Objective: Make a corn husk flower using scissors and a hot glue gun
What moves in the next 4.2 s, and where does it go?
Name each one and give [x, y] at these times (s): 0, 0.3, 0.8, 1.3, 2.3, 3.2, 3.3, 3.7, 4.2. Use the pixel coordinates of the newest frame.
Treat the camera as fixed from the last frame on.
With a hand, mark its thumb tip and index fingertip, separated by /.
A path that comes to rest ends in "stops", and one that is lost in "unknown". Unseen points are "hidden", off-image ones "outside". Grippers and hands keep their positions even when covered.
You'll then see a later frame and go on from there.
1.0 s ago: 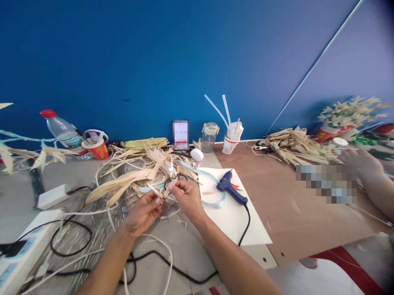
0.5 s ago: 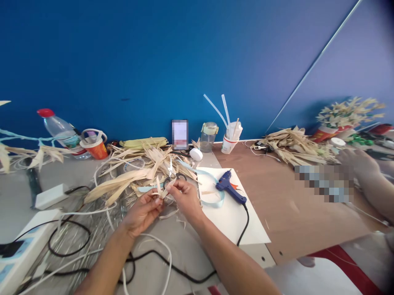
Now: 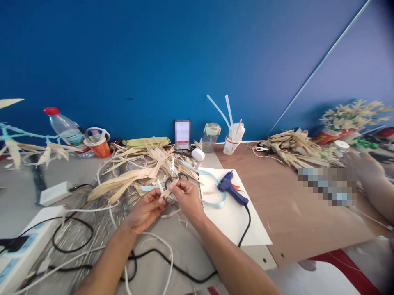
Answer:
small corn husk flower: [163, 193] [163, 193] [163, 193] [163, 195] [163, 197] [162, 195] [161, 194] [155, 191] [153, 190]
single corn husk petal: [172, 185] [172, 186] [172, 186] [171, 186] [171, 186] [177, 182] [184, 182] [210, 186] [238, 189]
left hand: [166, 198]/[166, 191] [166, 198]/[165, 191] [166, 199]/[165, 191] [166, 199]/[165, 194] [165, 202]/[164, 197] [162, 202]/[160, 199] [160, 201]/[159, 198] [157, 198]/[153, 196] [154, 198]/[152, 196]
right hand: [172, 185]/[169, 189] [172, 185]/[169, 189] [171, 186]/[168, 190] [170, 187]/[168, 190] [170, 187]/[169, 193] [179, 181]/[177, 176] [186, 178]/[185, 172] [195, 174]/[195, 164] [234, 191]/[238, 186]

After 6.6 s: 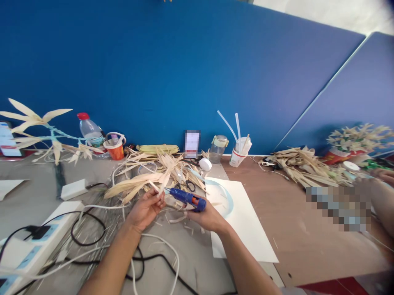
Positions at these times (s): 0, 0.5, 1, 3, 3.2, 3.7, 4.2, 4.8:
small corn husk flower: [160, 190] [169, 203] [163, 193] [162, 191] [162, 191] [162, 191] [163, 192] [165, 195]
blue hot glue gun: [187, 199] [192, 190] [219, 180] [186, 202] [187, 202] [187, 202] [188, 201] [191, 200]
single corn husk petal: [189, 207] [189, 195] [207, 185] hidden hidden hidden hidden hidden
left hand: [162, 195]/[159, 195] [173, 207]/[170, 207] [164, 199]/[163, 196] [163, 195]/[159, 195] [163, 195]/[159, 195] [164, 196]/[162, 193] [164, 197]/[161, 193] [166, 198]/[162, 196]
right hand: [187, 213]/[183, 208] [184, 207]/[184, 201] [207, 186]/[209, 182] [184, 214]/[183, 208] [183, 214]/[180, 208] stops

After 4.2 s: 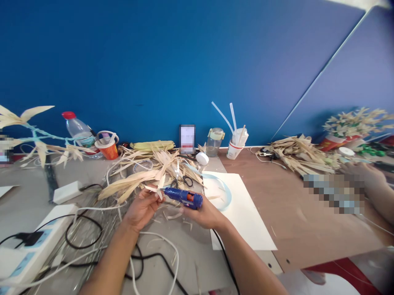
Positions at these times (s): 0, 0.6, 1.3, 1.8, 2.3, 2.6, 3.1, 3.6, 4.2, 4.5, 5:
blue hot glue gun: [184, 197] [187, 196] [190, 194] [189, 196] [189, 195] [189, 195] [190, 196] [198, 185] [223, 182] [226, 187] [227, 191]
single corn husk petal: hidden hidden hidden hidden hidden hidden hidden [192, 191] [232, 176] [236, 182] [177, 198]
right hand: [181, 210]/[175, 202] [183, 209]/[177, 201] [186, 209]/[182, 203] [185, 211]/[183, 206] [185, 209]/[182, 204] [185, 209]/[185, 206] [186, 211]/[188, 209] [191, 196]/[190, 193] [224, 190]/[225, 183] [228, 194]/[229, 190] [182, 196]/[178, 195]

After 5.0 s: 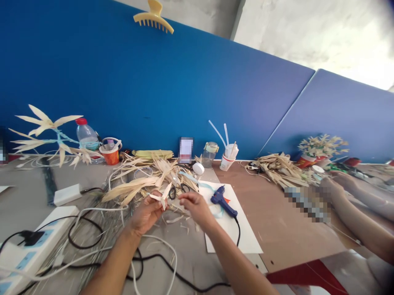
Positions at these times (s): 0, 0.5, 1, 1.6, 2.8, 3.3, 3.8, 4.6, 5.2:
small corn husk flower: [163, 198] [165, 197] [168, 196] [171, 196] [171, 197] [171, 198] [169, 197] [167, 198] [167, 194]
single corn husk petal: [178, 202] [172, 197] [173, 197] [174, 197] [175, 194] [174, 196] [172, 196] [171, 197] [171, 191]
left hand: [164, 202]/[161, 200] [166, 202]/[164, 199] [168, 201]/[167, 200] [171, 200]/[169, 200] [168, 198]/[168, 200] [169, 199]/[169, 201] [168, 198]/[169, 200] [167, 198]/[168, 200] [165, 196]/[164, 196]
right hand: [183, 200]/[179, 199] [167, 199]/[168, 200] [167, 200]/[170, 200] [170, 197]/[174, 198] [176, 190]/[176, 194] [174, 192]/[175, 196] [174, 193]/[174, 193] [175, 193]/[173, 199] [176, 194]/[172, 194]

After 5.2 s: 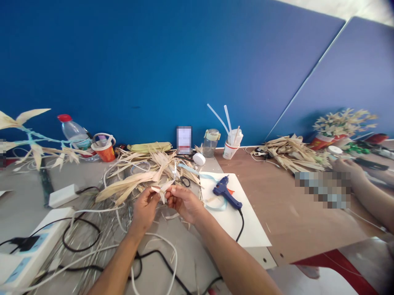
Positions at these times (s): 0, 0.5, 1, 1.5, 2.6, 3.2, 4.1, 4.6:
small corn husk flower: [162, 191] [162, 189] [157, 187] [156, 186] [161, 187] [168, 193] [167, 192] [170, 190]
single corn husk petal: [166, 187] [167, 185] [162, 183] [161, 184] [164, 182] [171, 187] [172, 188] [176, 186]
left hand: [161, 192]/[160, 192] [163, 191]/[162, 192] [158, 189]/[159, 194] [157, 188]/[157, 194] [162, 191]/[164, 193] [167, 197]/[169, 200] [170, 198]/[171, 197] [170, 198]/[170, 188]
right hand: [171, 191]/[167, 190] [168, 192]/[167, 191] [169, 191]/[166, 192] [168, 192]/[166, 193] [171, 189]/[169, 189] [172, 188]/[172, 194] [172, 190]/[173, 195] [174, 187]/[178, 193]

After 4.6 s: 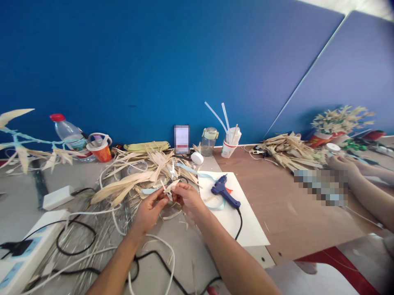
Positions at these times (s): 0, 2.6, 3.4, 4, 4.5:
left hand: [167, 199]/[167, 188] [167, 197]/[166, 201] [166, 198]/[166, 201] [166, 197]/[167, 197] [162, 196]/[164, 198]

